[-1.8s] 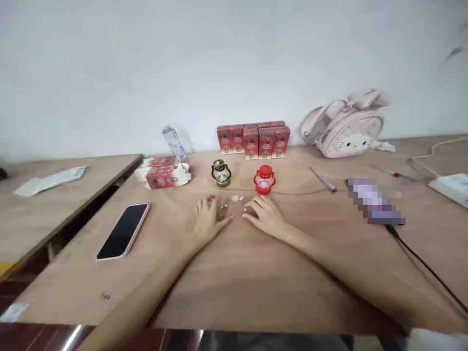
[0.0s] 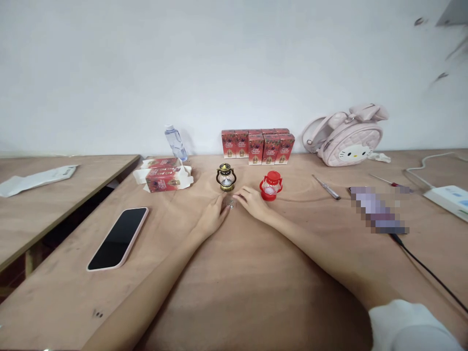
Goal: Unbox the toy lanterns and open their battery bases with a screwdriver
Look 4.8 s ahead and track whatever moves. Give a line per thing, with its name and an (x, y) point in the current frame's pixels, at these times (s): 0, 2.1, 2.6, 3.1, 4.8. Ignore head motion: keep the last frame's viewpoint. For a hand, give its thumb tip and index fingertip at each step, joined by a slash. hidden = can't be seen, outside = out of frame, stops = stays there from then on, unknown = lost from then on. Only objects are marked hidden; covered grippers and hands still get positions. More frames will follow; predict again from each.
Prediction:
red toy lantern: (271, 186) (269, 186) (264, 192) (260, 198) hidden
right hand: (235, 197)/(233, 198) (266, 184)/(264, 177) (272, 180)/(266, 174) (271, 180)/(264, 183) (291, 186)/(289, 196)

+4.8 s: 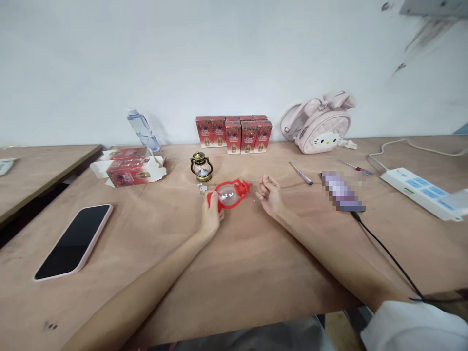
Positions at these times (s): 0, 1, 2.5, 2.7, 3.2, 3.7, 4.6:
screwdriver with clear handle: (302, 175) (302, 175) (302, 175) (302, 175) (302, 175) (279, 175) (269, 223)
right hand: (265, 173)/(263, 184) (237, 188)/(233, 189) (242, 186)/(240, 188) (235, 185)/(231, 187) (267, 173)/(266, 170) (285, 181)/(287, 180) (261, 222)/(270, 225)

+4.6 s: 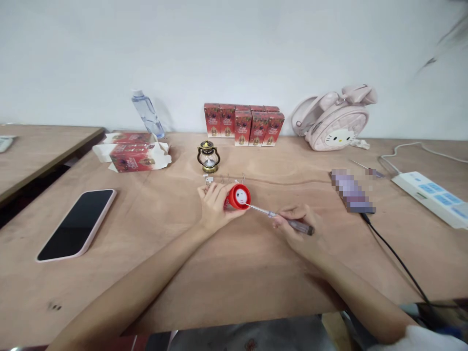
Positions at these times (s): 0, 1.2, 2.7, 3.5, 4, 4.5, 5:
red toy lantern: (238, 197) (247, 213) (226, 177) (236, 188) stops
screwdriver with clear handle: (284, 219) (290, 247) (258, 195) (293, 182) stops
left hand: (247, 204)/(236, 185) (255, 224)/(252, 202) (236, 185)/(225, 168) (240, 194)/(235, 175) stops
right hand: (273, 218)/(282, 221) (254, 226)/(259, 235) (238, 185)/(244, 190) (280, 169)/(277, 173) (242, 188)/(241, 190) stops

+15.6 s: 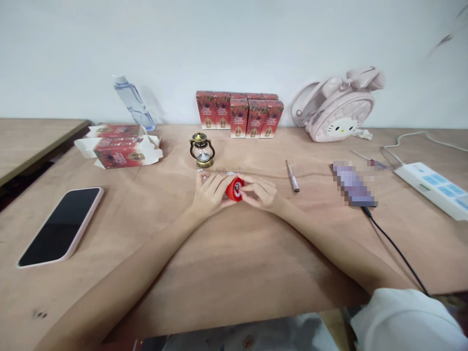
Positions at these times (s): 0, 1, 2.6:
red toy lantern: (235, 189) (235, 190) (239, 134)
left hand: (239, 196)/(236, 175) (240, 196)/(238, 177) (251, 158)/(253, 163)
right hand: (242, 193)/(240, 191) (241, 191)/(241, 190) (242, 174)/(243, 171)

